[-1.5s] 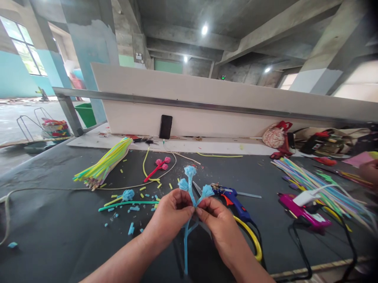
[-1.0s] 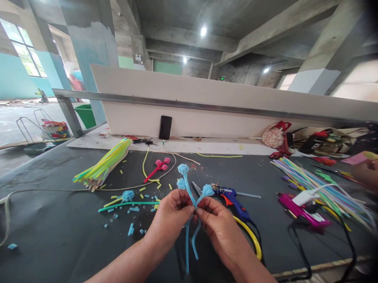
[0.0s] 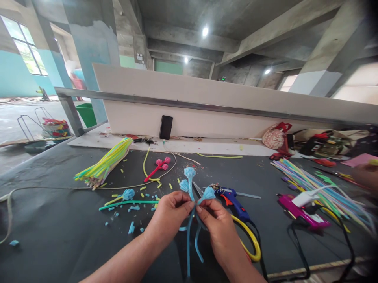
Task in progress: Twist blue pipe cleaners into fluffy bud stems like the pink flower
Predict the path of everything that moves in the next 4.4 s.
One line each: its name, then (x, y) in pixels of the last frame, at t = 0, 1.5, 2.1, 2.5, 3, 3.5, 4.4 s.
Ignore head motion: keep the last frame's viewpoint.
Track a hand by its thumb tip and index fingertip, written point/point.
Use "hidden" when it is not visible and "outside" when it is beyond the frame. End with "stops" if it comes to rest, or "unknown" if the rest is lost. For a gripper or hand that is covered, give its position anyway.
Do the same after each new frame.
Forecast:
blue pipe cleaner sprig with three fluffy buds: (194, 202) (202, 207) (204, 206) (207, 208) (206, 203) (202, 204) (201, 204)
left hand: (194, 203)/(193, 210) (198, 219)/(202, 217) (193, 211)/(198, 214) (202, 214)/(198, 216) (202, 217)/(200, 217) (207, 215)/(197, 220) (200, 212)/(200, 216)

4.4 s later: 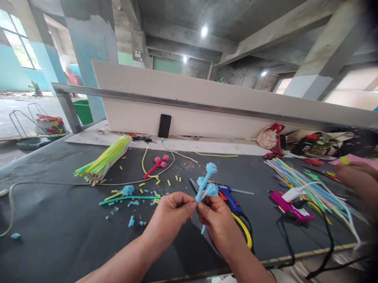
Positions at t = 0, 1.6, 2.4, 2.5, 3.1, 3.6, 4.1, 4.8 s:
blue pipe cleaner sprig with three fluffy buds: (198, 197) (192, 194) (202, 201) (202, 201) (195, 207) (198, 208) (205, 223) (205, 217)
left hand: (197, 204)/(197, 209) (192, 198)/(188, 203) (191, 211)/(198, 214) (191, 209)/(196, 215) (194, 204)/(189, 209) (195, 209)/(196, 219) (202, 228)/(202, 235) (201, 218)/(202, 230)

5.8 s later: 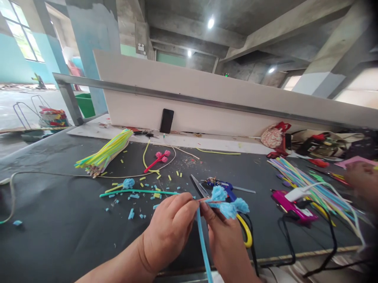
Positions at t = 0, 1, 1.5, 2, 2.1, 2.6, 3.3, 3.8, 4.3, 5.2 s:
blue pipe cleaner sprig with three fluffy buds: (207, 202) (200, 206) (202, 201) (205, 212) (197, 200) (202, 201) (201, 206) (196, 202) stops
left hand: (193, 211)/(200, 208) (195, 201)/(196, 209) (198, 203)/(199, 214) (201, 213)/(201, 219) (195, 202)/(193, 210) (192, 211)/(196, 211) (196, 210)/(194, 215) (188, 214)/(194, 219) (192, 207)/(191, 217) (187, 211)/(190, 218)
right hand: (200, 204)/(198, 201) (196, 205)/(194, 213) (197, 201)/(196, 206) (201, 212)/(201, 211) (198, 202)/(195, 201) (197, 202)/(196, 203) (198, 206)/(199, 210) (194, 203)/(196, 214) (196, 205)/(196, 213) (193, 205)/(193, 215)

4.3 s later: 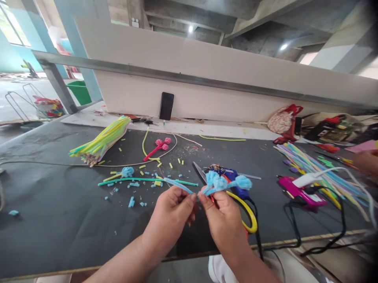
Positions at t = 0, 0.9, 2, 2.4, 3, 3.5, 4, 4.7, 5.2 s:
blue pipe cleaner sprig with three fluffy buds: (204, 193) (202, 191) (205, 202) (207, 194) (208, 191) (202, 186) (205, 191) (206, 192) (205, 198)
left hand: (196, 195)/(194, 205) (191, 199)/(194, 206) (198, 200)/(192, 210) (204, 196)/(195, 203) (202, 191)/(197, 197) (200, 193)/(195, 196) (199, 196)/(195, 202) (191, 202)/(199, 204) (197, 193)/(191, 203)
right hand: (200, 193)/(200, 201) (196, 193)/(196, 203) (201, 201)/(201, 208) (198, 191)/(202, 199) (200, 191)/(203, 199) (198, 186)/(201, 192) (198, 192)/(201, 196) (198, 191)/(200, 205) (199, 199)/(195, 211)

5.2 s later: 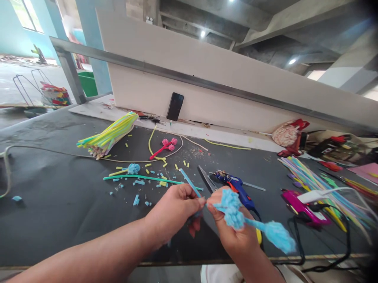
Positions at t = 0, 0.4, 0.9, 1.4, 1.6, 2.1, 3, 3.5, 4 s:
blue pipe cleaner sprig with three fluffy buds: (216, 205) (213, 195) (219, 201) (211, 198) (215, 200) (218, 203) (215, 201) (217, 200) (212, 200)
left hand: (208, 200)/(200, 209) (207, 194)/(200, 203) (205, 201)/(206, 210) (205, 198)/(203, 206) (205, 205)/(207, 217) (213, 208)/(207, 213) (203, 215)/(207, 219) (204, 202)/(204, 209) (202, 202)/(201, 208)
right hand: (208, 205)/(204, 217) (210, 195)/(209, 203) (213, 201)/(213, 203) (210, 199)/(209, 197) (214, 199)/(213, 202) (216, 203)/(214, 206) (210, 201)/(211, 213) (210, 201)/(207, 203) (212, 198)/(207, 205)

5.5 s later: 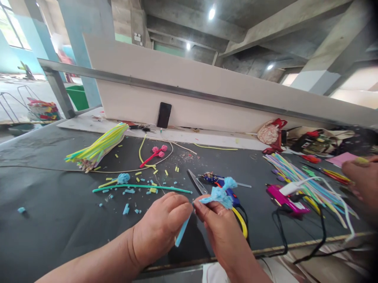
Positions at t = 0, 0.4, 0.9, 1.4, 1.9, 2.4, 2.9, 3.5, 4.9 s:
blue pipe cleaner sprig with three fluffy buds: (203, 201) (198, 201) (196, 195) (200, 199) (196, 195) (201, 200) (201, 204) (198, 199) (202, 203)
left hand: (186, 216)/(197, 216) (190, 204)/(186, 209) (187, 198)/(184, 206) (191, 202)/(187, 209) (185, 202)/(187, 210) (192, 204)/(191, 212) (193, 207)/(192, 211) (189, 206)/(188, 214) (198, 216)/(193, 226)

